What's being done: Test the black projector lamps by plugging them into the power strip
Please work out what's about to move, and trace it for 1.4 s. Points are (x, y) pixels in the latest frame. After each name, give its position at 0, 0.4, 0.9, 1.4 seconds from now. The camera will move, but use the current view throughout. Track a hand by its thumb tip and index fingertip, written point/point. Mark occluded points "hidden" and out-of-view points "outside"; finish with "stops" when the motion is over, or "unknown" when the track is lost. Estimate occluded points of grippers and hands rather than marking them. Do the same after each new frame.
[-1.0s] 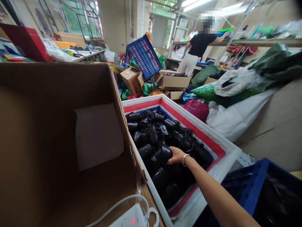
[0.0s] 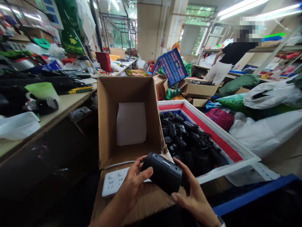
black projector lamp: (162, 173) (160, 184) (165, 186) (131, 161)
left hand: (152, 167)/(150, 157) (153, 192)/(162, 166) (168, 213)/(161, 161) (139, 181)/(127, 143)
right hand: (175, 197)/(175, 160) (168, 212)/(174, 165) (182, 181)/(180, 166) (173, 157)/(173, 156)

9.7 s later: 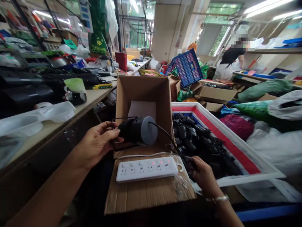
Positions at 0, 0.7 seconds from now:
black projector lamp: (139, 131) (144, 148)
left hand: (121, 133)/(117, 126) (130, 147)/(129, 143)
right hand: (187, 164)/(186, 166) (167, 160)/(167, 163)

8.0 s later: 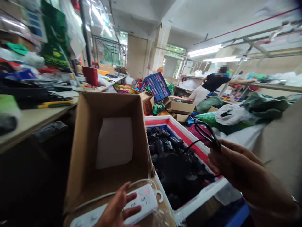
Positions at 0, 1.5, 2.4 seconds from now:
black projector lamp: (174, 173) (128, 218) (127, 215)
left hand: (116, 183)/(129, 184) outside/(113, 214) outside
right hand: (220, 148)/(215, 148) outside/(165, 203) (171, 186)/(169, 186)

